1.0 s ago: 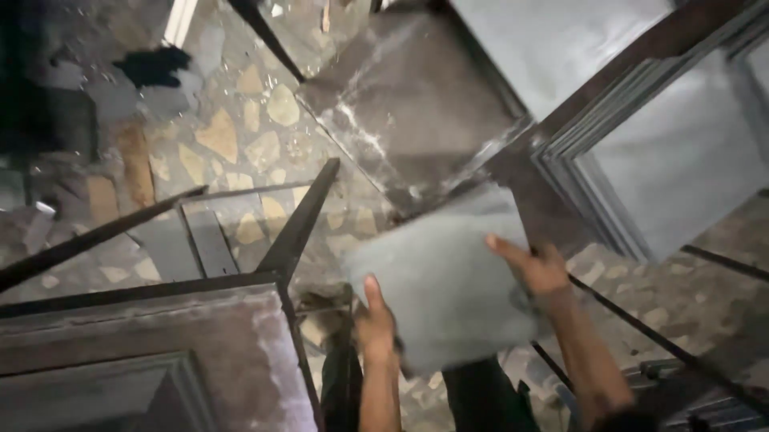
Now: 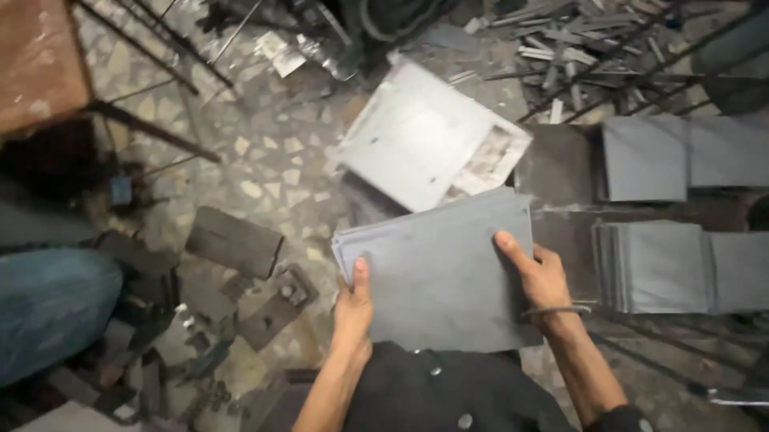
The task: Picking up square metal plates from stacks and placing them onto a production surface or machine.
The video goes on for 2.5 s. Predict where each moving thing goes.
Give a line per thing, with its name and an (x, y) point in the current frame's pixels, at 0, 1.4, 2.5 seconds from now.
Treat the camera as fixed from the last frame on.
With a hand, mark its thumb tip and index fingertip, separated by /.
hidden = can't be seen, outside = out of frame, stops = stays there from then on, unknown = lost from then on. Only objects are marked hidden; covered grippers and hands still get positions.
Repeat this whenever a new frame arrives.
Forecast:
stack of grey square metal plates: (437, 276) (49, 43) outside
left hand: (359, 263)/(367, 268) outside/(59, 117) outside
right hand: (503, 237)/(500, 251) outside outside

